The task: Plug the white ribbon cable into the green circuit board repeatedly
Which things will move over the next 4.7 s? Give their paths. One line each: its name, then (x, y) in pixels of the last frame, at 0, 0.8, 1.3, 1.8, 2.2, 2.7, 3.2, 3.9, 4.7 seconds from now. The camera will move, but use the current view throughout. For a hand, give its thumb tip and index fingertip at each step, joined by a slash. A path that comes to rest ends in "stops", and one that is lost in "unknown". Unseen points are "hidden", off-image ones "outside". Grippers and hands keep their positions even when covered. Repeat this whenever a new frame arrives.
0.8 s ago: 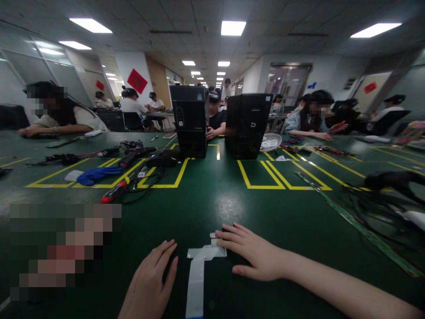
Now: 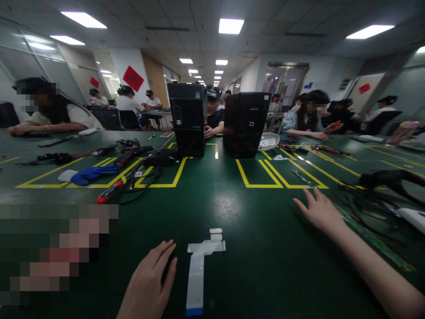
long green circuit board: (345, 215) (344, 215) (337, 213) (310, 210) (308, 212) (309, 213) (281, 215) (213, 213) (201, 215)
left hand: (175, 261)/(175, 245) (175, 261)/(175, 244) (176, 261)/(176, 245) (175, 261)/(175, 245) (175, 261)/(175, 245) (175, 260)/(175, 244) (175, 260)/(175, 245) (176, 260)/(175, 244) (219, 261)/(223, 244)
right hand: (294, 198)/(305, 190) (310, 200)/(323, 198) (308, 207)/(316, 204) (295, 215)/(297, 204) (314, 233)/(308, 215) (342, 264)/(331, 240) (326, 243)/(322, 224) (246, 234)/(244, 212) (236, 234)/(233, 213)

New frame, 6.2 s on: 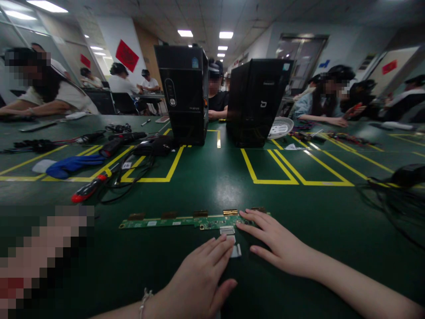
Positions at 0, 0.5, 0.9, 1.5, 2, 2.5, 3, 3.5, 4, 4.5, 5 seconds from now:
white ribbon cable: (226, 249) (226, 249) (226, 248) (225, 249) (225, 250) (215, 258) (215, 259) (211, 264) (212, 261) (209, 266) (209, 266)
left hand: (234, 283)/(240, 247) (234, 283)/(239, 245) (235, 284)/(238, 245) (234, 287)/(235, 244) (229, 277)/(235, 243) (224, 273)/(237, 246) (221, 256)/(233, 236) (214, 253)/(234, 250) (213, 252)/(231, 249) (190, 243)/(209, 232) (158, 275)/(166, 251)

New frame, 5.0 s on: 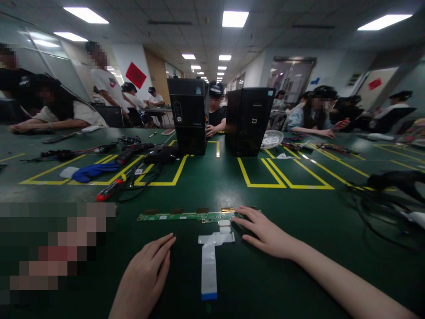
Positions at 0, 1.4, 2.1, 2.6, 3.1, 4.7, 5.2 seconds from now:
white ribbon cable: (209, 248) (286, 230) (327, 218) (329, 216) (330, 213) hidden (330, 214)
long green circuit board: (199, 215) (307, 222) (345, 215) (349, 214) stops
right hand: (244, 237)/(232, 219) (317, 253)/(308, 233) (358, 256)/(348, 241) unknown

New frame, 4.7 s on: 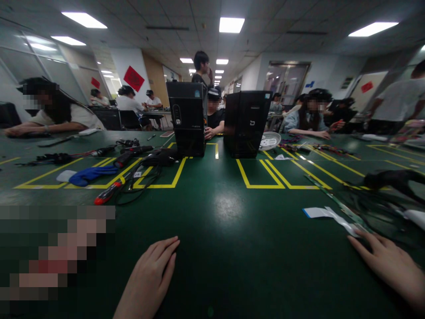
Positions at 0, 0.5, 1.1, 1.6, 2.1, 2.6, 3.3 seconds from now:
white ribbon cable: hidden (328, 214) (328, 214) (328, 215) (329, 220) (330, 225) (217, 252)

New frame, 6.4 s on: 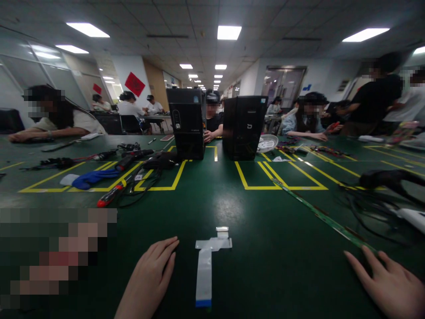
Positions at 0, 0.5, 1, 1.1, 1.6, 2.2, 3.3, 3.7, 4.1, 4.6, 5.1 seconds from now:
white ribbon cable: (206, 253) (206, 253) (206, 253) (206, 253) (206, 253) (211, 257) (224, 235) (225, 232) stops
long green circuit board: hidden (300, 221) (226, 222) (215, 223) (208, 217) (203, 219) stops
left hand: (173, 255)/(179, 242) (174, 255)/(180, 242) (174, 254)/(179, 242) (174, 254)/(179, 242) (182, 257)/(191, 245) (221, 277)/(227, 252) (238, 267)/(245, 242) (239, 277)/(240, 238) (239, 275)/(239, 236) (238, 276)/(237, 237) (237, 273)/(237, 235)

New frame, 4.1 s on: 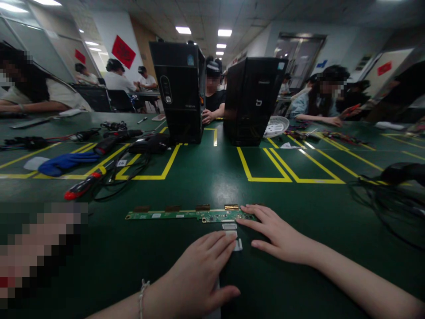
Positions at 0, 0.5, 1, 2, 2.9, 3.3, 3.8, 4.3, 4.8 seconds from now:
white ribbon cable: (226, 246) (227, 243) (226, 242) (225, 243) (223, 245) (218, 249) (219, 250) (210, 256) (210, 256)
left hand: (239, 300)/(241, 244) (239, 299)/(239, 243) (237, 293)/(238, 241) (239, 286)/(237, 238) (237, 273)/(237, 237) (235, 264)/(239, 237) (230, 262)/(239, 238) (199, 242)/(207, 221) (152, 271)/(158, 248)

